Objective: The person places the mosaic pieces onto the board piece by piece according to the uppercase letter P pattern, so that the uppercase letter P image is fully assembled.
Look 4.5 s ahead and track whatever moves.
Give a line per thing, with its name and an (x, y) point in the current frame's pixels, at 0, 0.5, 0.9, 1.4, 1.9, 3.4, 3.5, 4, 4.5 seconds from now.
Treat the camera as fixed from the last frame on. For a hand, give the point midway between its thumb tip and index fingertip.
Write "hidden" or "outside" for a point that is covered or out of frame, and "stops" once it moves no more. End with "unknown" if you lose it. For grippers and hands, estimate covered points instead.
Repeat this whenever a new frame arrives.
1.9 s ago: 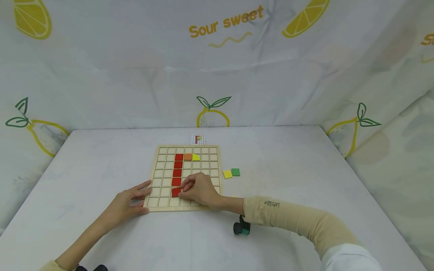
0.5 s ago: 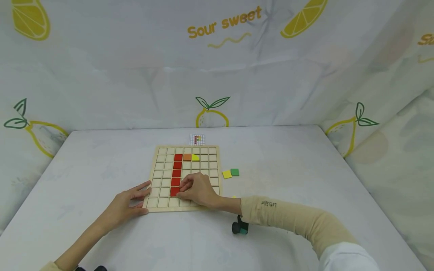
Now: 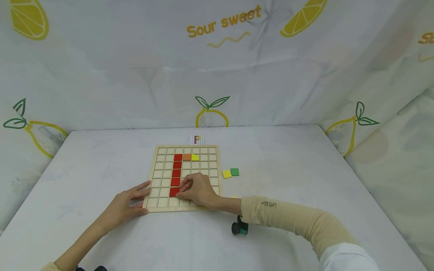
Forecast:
right hand: (182, 194) (182, 194) (187, 191) (209, 185) (231, 182) (243, 172) (242, 172) (243, 171) (246, 169)

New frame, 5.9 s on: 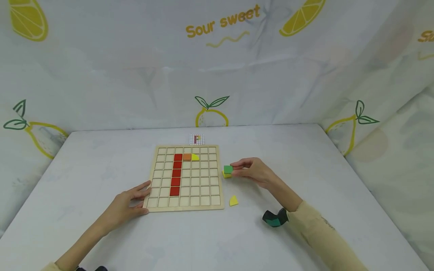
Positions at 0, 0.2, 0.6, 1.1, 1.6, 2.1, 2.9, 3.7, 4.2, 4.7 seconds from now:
green square tile: (228, 169) (224, 168) (211, 167) (200, 168) (194, 172) (190, 172) (187, 173) stops
right hand: (236, 171) (232, 169) (219, 168) (208, 169) (201, 173) (197, 173) (196, 174) (198, 172) (220, 167) (240, 170)

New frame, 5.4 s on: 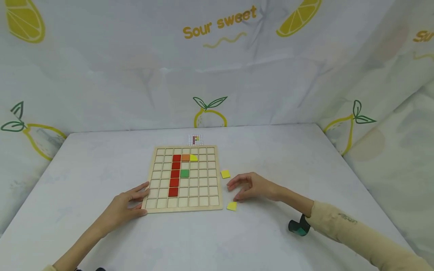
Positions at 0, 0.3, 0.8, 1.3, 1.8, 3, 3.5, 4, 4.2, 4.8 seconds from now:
yellow quarter-circle tile: (232, 206) (231, 212) (230, 213) (229, 213) (229, 211) (237, 191) (235, 181) (227, 176) (225, 176) (214, 169)
right hand: (237, 195) (239, 206) (239, 207) (235, 211) (234, 214) (241, 194) (240, 184) (233, 180) (230, 178) (218, 171)

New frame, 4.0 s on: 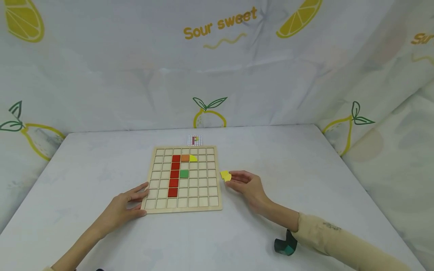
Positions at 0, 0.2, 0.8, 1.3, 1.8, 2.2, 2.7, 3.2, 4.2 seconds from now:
yellow quarter-circle tile: (227, 177) (224, 176) (214, 169) (203, 169) (198, 171) (197, 171) (195, 172) stops
right hand: (233, 180) (230, 178) (218, 172) (207, 172) (203, 174) stops

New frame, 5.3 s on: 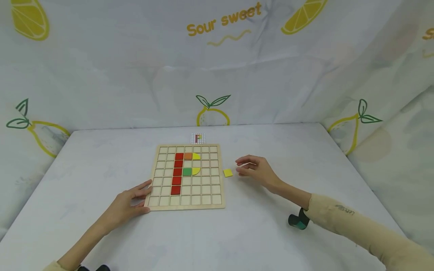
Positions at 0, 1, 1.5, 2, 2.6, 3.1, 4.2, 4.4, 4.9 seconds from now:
yellow square tile: (228, 172) (228, 172) (228, 173) (227, 172) (230, 168) (232, 164) (230, 162) (227, 161) (217, 160)
right hand: (241, 167) (238, 171) (235, 173) (235, 173) (238, 170) (240, 165) (239, 162) (236, 162) (225, 161)

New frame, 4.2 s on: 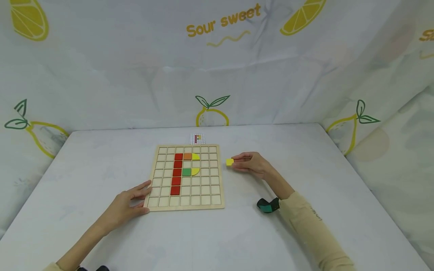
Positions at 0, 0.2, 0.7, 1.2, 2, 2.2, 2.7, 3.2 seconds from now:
yellow square tile: (229, 162) (227, 161) (217, 161) (207, 161) (201, 163) (200, 163) stops
right hand: (239, 163) (235, 162) (225, 161) (215, 162) (208, 163) stops

